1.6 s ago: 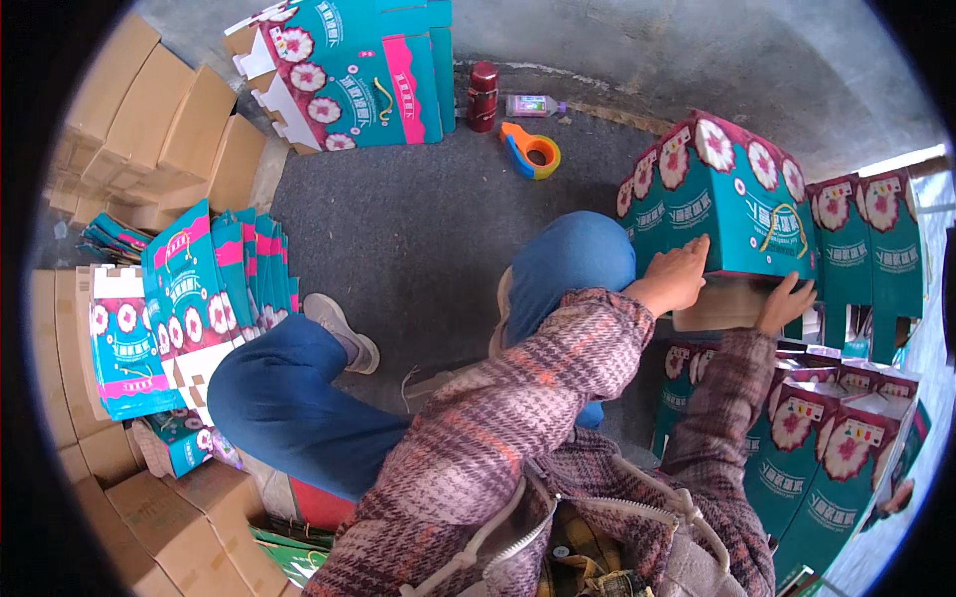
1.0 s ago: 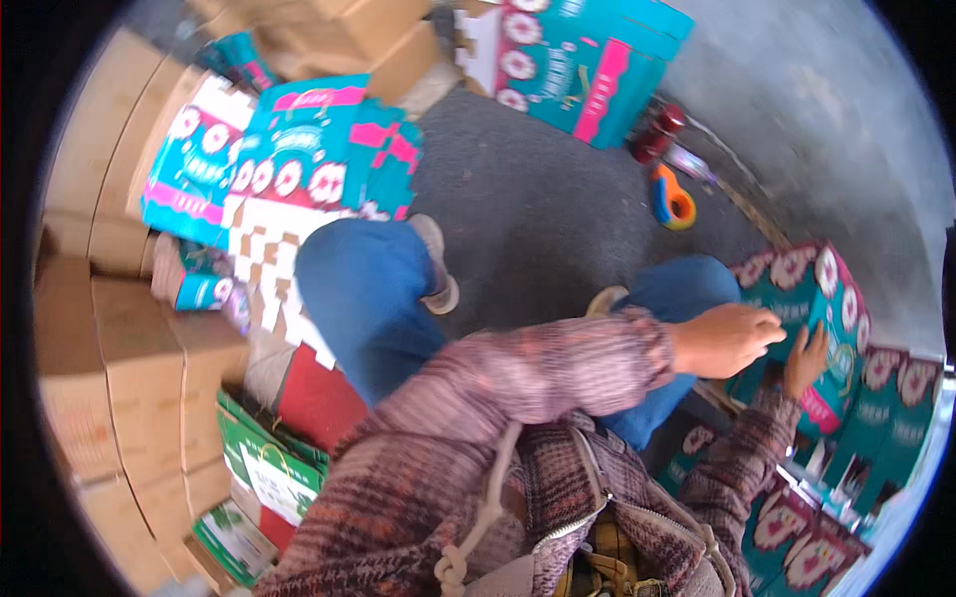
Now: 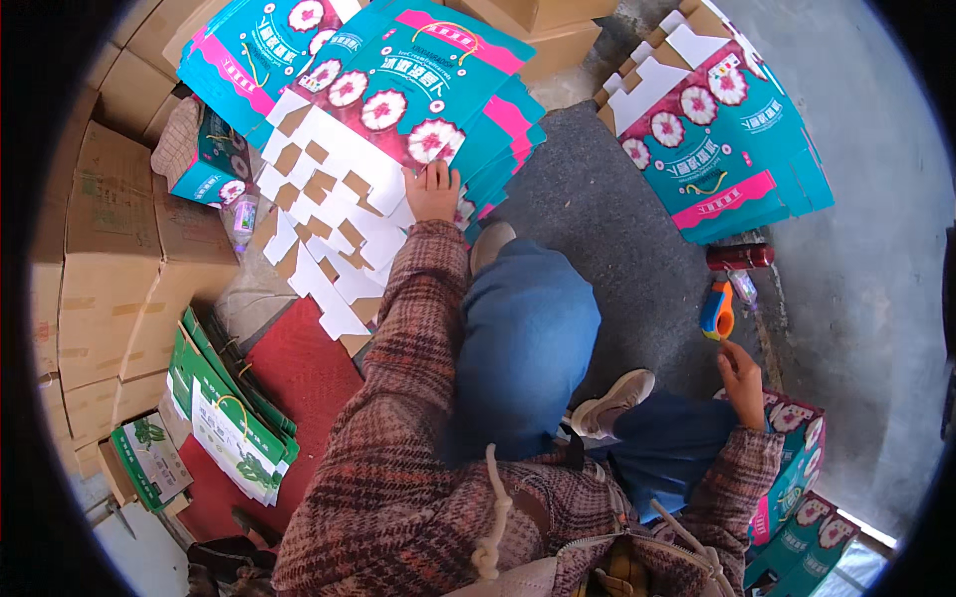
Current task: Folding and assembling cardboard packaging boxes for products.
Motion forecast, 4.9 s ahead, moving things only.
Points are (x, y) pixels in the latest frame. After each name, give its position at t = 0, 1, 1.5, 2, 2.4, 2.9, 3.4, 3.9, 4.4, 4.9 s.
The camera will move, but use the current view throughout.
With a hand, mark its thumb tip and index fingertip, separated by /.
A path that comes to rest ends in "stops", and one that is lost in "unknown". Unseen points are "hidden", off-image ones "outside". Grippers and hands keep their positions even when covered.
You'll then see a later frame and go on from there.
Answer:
teal and pink gift box: (396, 97) (719, 201) (721, 352) (720, 349) (730, 347) (720, 348) (713, 349) (712, 346) (710, 349) (703, 346)
left hand: (400, 163)/(425, 158) (610, 153)/(598, 127) (687, 269)/(688, 234) (678, 389)/(688, 291) (662, 337)/(698, 296) (617, 380)/(683, 361) (623, 393)/(681, 372) (631, 420)/(657, 376) (643, 399)/(651, 370) (654, 414)/(670, 389)
right hand: (722, 355)/(725, 337) (754, 349)/(770, 330) (758, 375)/(748, 358) (750, 312)/(725, 310) (773, 314)/(756, 320) (762, 307)/(753, 310) (761, 270)/(767, 254) (767, 272)/(782, 248) (759, 278)/(752, 272) (744, 294)/(753, 288)

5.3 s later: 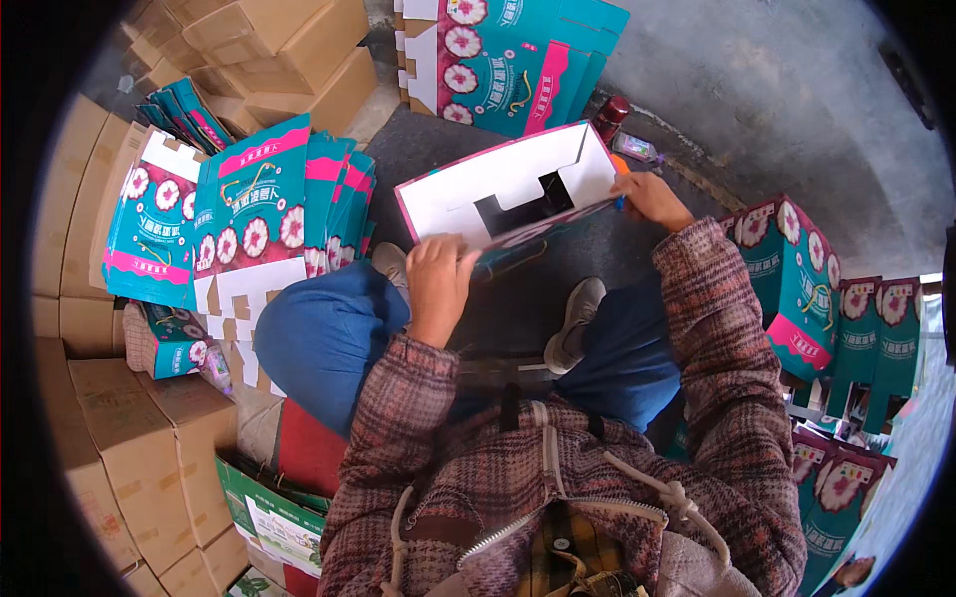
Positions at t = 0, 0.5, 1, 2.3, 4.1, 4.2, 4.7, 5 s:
teal and pink gift box: (511, 201) (513, 189) (514, 190) (509, 199) (534, 211) (528, 211) (528, 214) (527, 219)
left hand: (470, 257)/(463, 237) (499, 243)/(487, 210) (496, 246)/(486, 217) (377, 201)/(409, 225) (473, 229)/(459, 225) (471, 230)/(454, 225) (447, 233)/(442, 224) (428, 227)/(428, 213)
right hand: (618, 174)/(616, 184) (576, 218)/(564, 175) (573, 219)/(562, 185) (614, 127)/(592, 150) (574, 188)/(589, 187) (599, 144)/(597, 165) (596, 149)/(603, 149) (590, 201)/(592, 164)

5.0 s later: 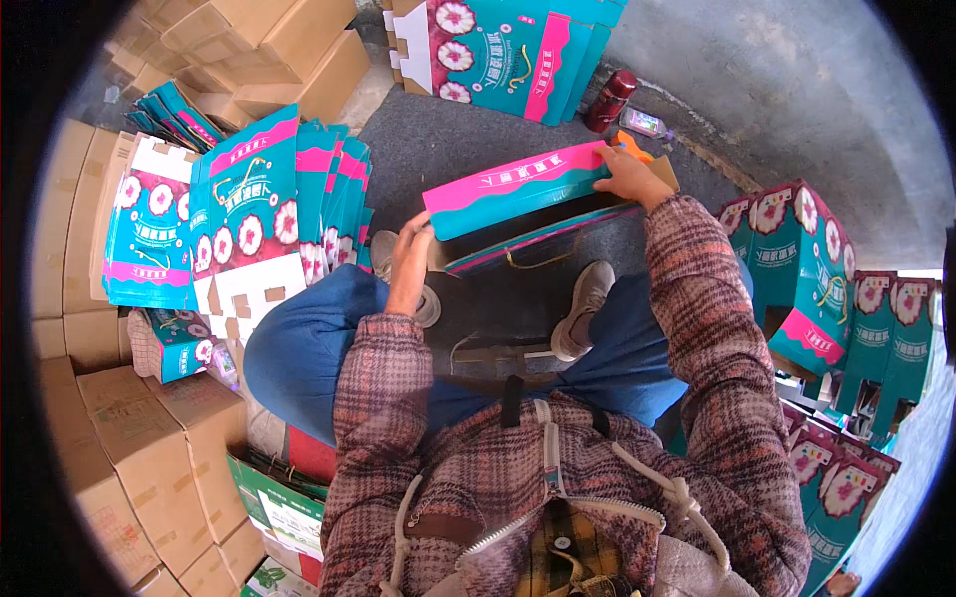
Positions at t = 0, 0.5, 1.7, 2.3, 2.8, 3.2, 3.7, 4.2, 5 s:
teal and pink gift box: (526, 209) (532, 210) (545, 176) (853, 272) (844, 279) (844, 272) (844, 263) stops
left hand: (421, 221)/(422, 204) (465, 239)/(445, 215) (478, 223)/(468, 218) (807, 295)/(819, 229) (794, 334)/(823, 286) (788, 329)/(812, 285) (662, 376)/(692, 337) (270, 268)/(284, 248) (280, 257)/(298, 242)
right hand: (595, 183)/(596, 144) (629, 136)/(653, 130) (616, 162)/(640, 152) (871, 372)/(873, 352) (862, 376)/(855, 365) (823, 379)/(820, 369) (689, 340)/(662, 321) (639, 230)/(637, 200) (608, 249)/(603, 227)

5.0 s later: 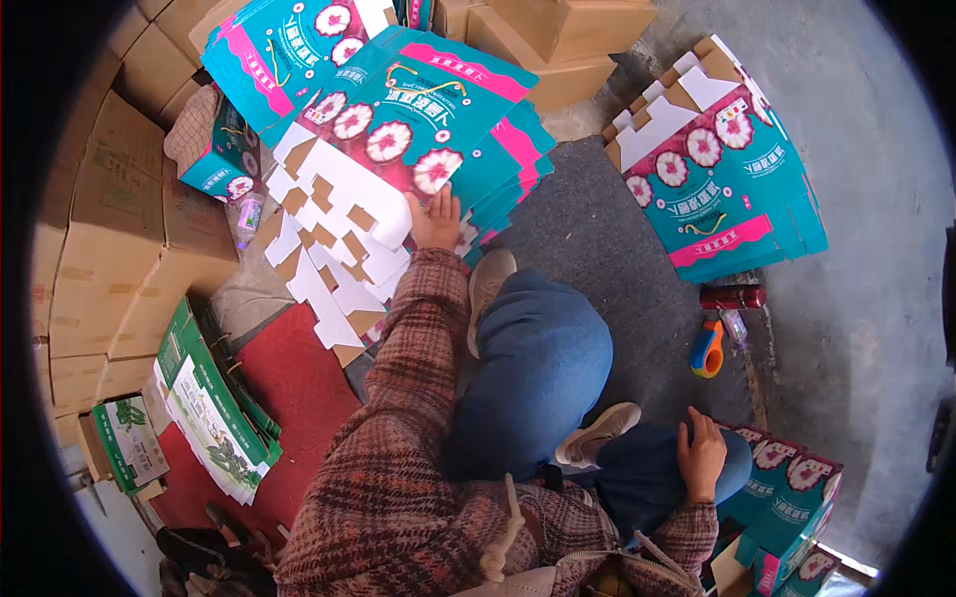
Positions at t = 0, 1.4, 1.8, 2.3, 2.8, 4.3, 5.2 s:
teal and pink gift box: (400, 131) (694, 433) (713, 456) (763, 447) (773, 417) (730, 377) (708, 398)
left hand: (405, 188)/(429, 189) (613, 450)/(640, 435) (630, 449)/(665, 444) (754, 389)/(759, 367) (813, 340)/(817, 309) (650, 380)/(690, 346) (621, 446)/(661, 411)
right hand: (687, 422)/(695, 406) (763, 427)/(744, 405) (744, 455)/(761, 430) (805, 456)/(776, 434) (761, 455)/(762, 468) (770, 340)/(760, 332) (741, 340)/(786, 313)

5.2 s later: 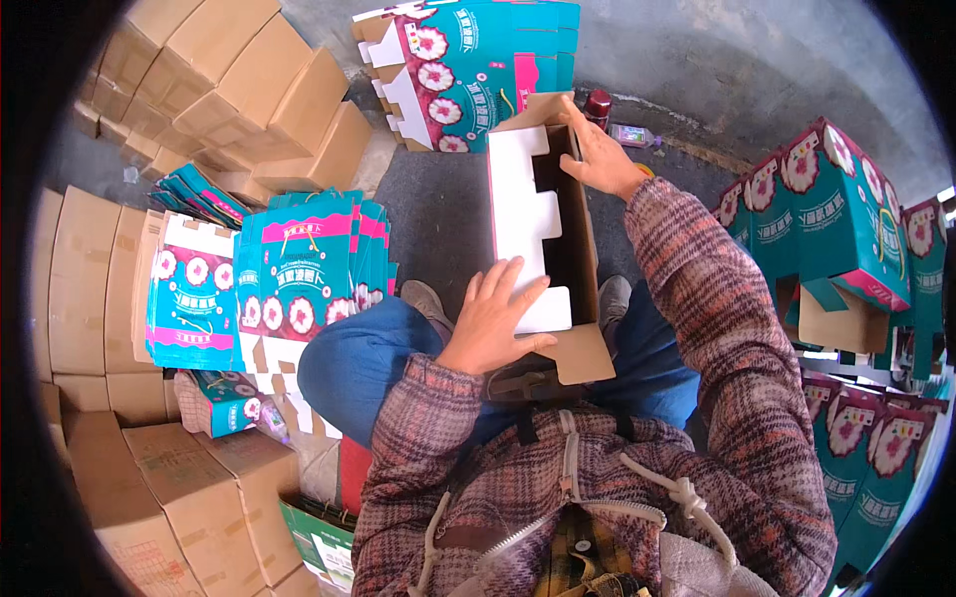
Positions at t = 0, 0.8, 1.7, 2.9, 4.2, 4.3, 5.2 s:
teal and pink gift box: (542, 231) (558, 219) (530, 228) (519, 242) (524, 214) (524, 226) (521, 255)
left hand: (548, 333)/(545, 276) (608, 316)/(595, 276) (468, 283)/(477, 260) (517, 302)/(492, 271) (385, 256)/(414, 244) (402, 268)/(423, 256) (464, 266)/(456, 274)
right hand: (565, 155)/(570, 92) (591, 150)/(591, 114) (622, 147)/(612, 161) (579, 271)/(564, 235) (629, 158)/(610, 167) (622, 165)/(602, 173) (555, 210)/(578, 213)

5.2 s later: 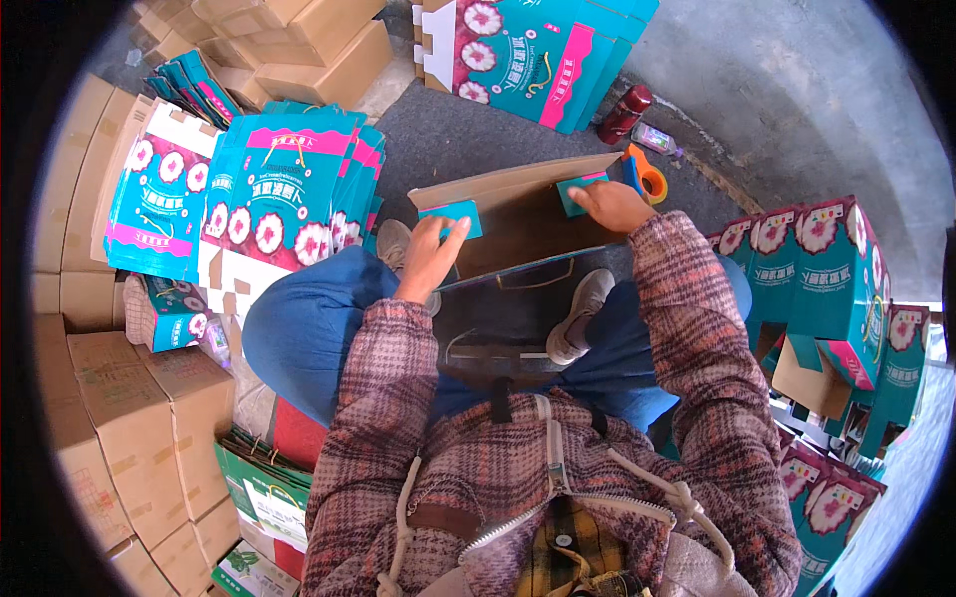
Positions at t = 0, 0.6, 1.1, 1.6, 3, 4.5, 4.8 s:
teal and pink gift box: (526, 224) (525, 232) (516, 233) (521, 231) (905, 336) (886, 300) (886, 300)
left hand: (466, 220)/(452, 225) (431, 221)/(427, 241) (454, 261)/(446, 243) (459, 253)/(458, 241) (843, 332)/(878, 283) outside (619, 439)/(662, 417)
right hand: (574, 189)/(593, 199) (592, 193)/(600, 166) (588, 207)/(597, 165) (601, 241)/(603, 214) (879, 411)/(888, 408) (698, 344)/(701, 320) (706, 263)/(693, 261)

